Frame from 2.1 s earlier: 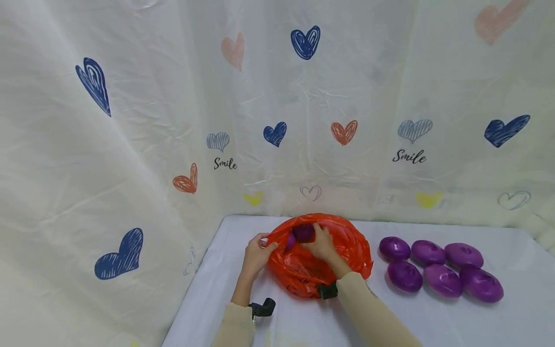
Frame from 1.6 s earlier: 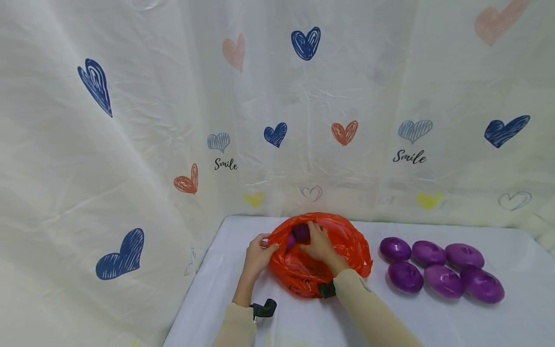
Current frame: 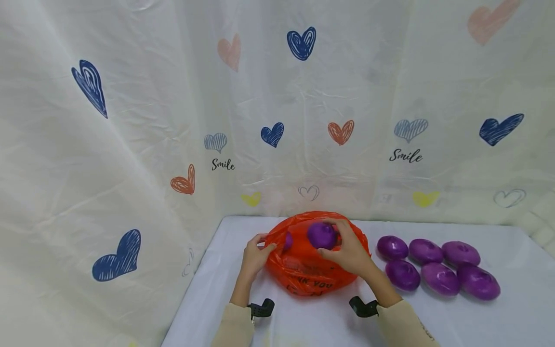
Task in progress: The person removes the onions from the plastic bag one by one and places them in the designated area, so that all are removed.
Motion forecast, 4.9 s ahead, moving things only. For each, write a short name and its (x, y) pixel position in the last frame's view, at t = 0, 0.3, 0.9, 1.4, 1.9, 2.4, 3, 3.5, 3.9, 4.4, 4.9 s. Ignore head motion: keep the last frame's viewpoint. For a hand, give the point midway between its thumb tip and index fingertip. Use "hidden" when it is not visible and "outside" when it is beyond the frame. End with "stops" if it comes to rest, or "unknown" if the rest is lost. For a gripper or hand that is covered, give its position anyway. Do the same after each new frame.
purple onion: (322, 235) (339, 232) (376, 245) (399, 262) (411, 283) (406, 298) (406, 307) stops
right hand: (328, 236) (345, 235) (384, 247) (408, 262) (419, 284) (414, 300) (415, 309) (415, 310) (417, 307) (403, 279) (343, 264)

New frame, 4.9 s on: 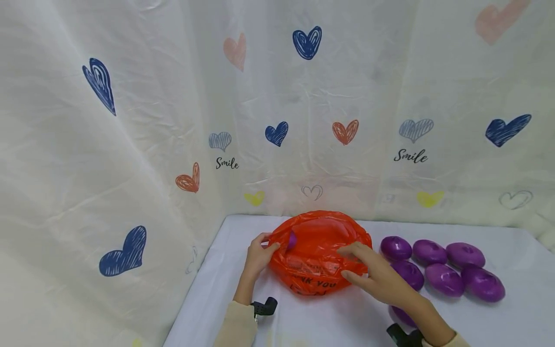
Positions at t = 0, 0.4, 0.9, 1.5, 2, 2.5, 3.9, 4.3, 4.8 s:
purple onion: (291, 240) (291, 240) (291, 240) (293, 239) (294, 240) (295, 240) (342, 236) (374, 244) (415, 264)
right hand: (346, 263) (321, 248) (307, 238) (300, 237) (298, 239) (297, 240) (351, 236) (384, 245) (429, 264)

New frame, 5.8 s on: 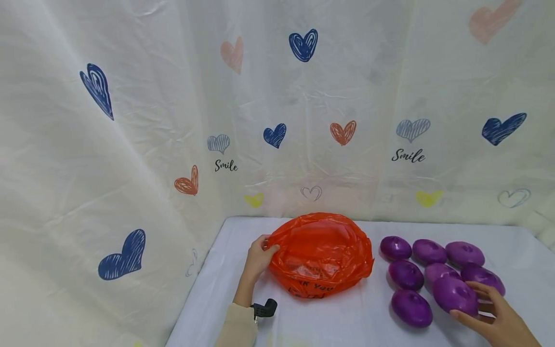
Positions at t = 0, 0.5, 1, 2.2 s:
purple onion: (455, 297) (456, 303) (457, 310) (456, 313)
right hand: (469, 296) (470, 304) (471, 311) (468, 312)

